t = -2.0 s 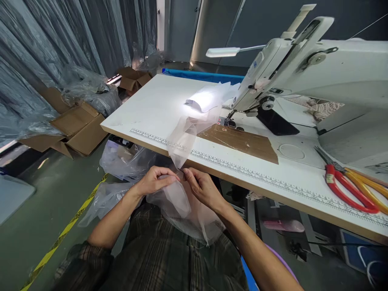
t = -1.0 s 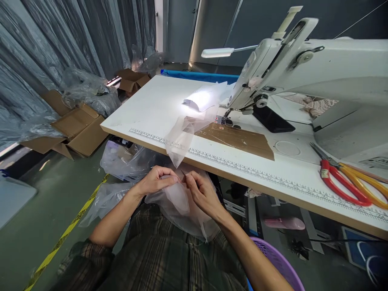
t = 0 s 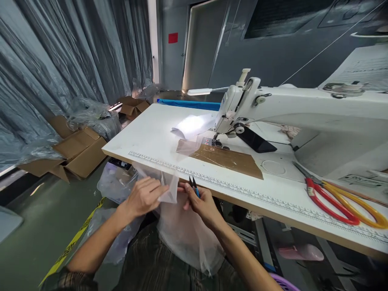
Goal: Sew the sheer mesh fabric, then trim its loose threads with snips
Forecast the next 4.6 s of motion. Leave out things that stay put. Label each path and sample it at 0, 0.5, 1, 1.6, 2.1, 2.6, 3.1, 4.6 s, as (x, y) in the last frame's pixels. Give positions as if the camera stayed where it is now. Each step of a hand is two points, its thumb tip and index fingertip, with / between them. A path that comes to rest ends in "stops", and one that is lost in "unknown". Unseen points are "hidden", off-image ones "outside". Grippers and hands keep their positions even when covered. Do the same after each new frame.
sheer pink mesh fabric: (185, 222) (177, 220) (177, 222) (181, 222) (177, 221) (178, 220) (188, 224) (174, 221)
blue thread snips: (195, 188) (189, 200) (193, 213) (184, 198) (178, 201) (187, 202) (233, 223) (193, 210)
white paper pattern: (193, 125) (188, 135) (188, 135) (188, 135) (188, 135) (188, 135) (188, 135) (179, 158)
left hand: (161, 188)/(167, 188) (168, 195)/(174, 189) (176, 202)/(173, 203) (176, 197)/(179, 199) (171, 196)/(174, 201) (178, 199)/(180, 205) (167, 178)/(181, 167) (180, 187)/(194, 194)
right hand: (183, 182)/(180, 197) (176, 199)/(179, 206) (181, 213)/(184, 223) (182, 188)/(181, 202) (178, 194)/(182, 209) (181, 205)/(183, 212) (216, 215)/(219, 217) (176, 215)/(188, 216)

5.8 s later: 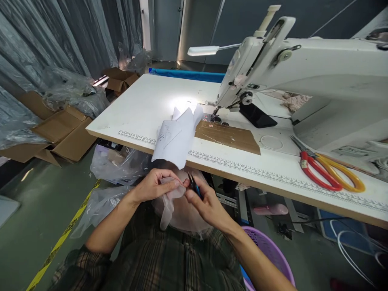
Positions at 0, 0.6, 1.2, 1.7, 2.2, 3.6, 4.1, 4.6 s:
sheer pink mesh fabric: (181, 208) (189, 203) (186, 193) (189, 194) stops
blue thread snips: (195, 186) (222, 200) (202, 186) (253, 159) (259, 140) stops
white paper pattern: (176, 138) (176, 138) (176, 138) (176, 138) (179, 135) (170, 135) (255, 202) (251, 180)
left hand: (182, 183)/(180, 186) (188, 179)/(187, 169) (185, 201)/(193, 172) (180, 191)/(181, 182) (170, 159)/(183, 150) (167, 160)/(179, 149) (191, 229)/(199, 235) (176, 198)/(183, 203)
right hand: (186, 190)/(185, 192) (209, 197)/(212, 192) (192, 184)/(196, 176) (241, 158)/(243, 149) (201, 166)/(200, 151) (216, 151)/(219, 160) (339, 170)/(236, 157) (300, 175)/(310, 147)

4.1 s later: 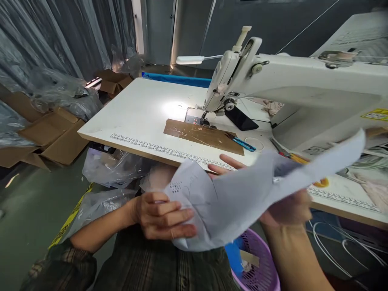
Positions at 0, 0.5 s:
white paper pattern: (233, 198) (231, 178)
left hand: (180, 227)/(187, 231) (166, 198)/(172, 203)
right hand: (299, 168)/(220, 158) (271, 173)/(278, 149)

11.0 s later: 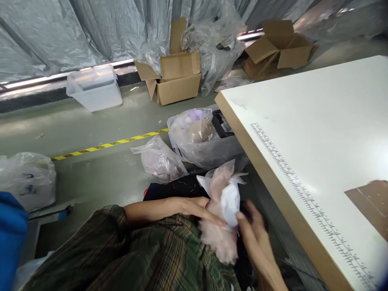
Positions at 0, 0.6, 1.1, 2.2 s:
sheer pink mesh fabric: (218, 222) (230, 249) (216, 256) (201, 191)
white paper pattern: (229, 200) (227, 221) (211, 208) (224, 212)
left hand: (225, 228)/(221, 220) (174, 168)/(173, 164) (147, 151)/(144, 150) (155, 157)/(152, 159)

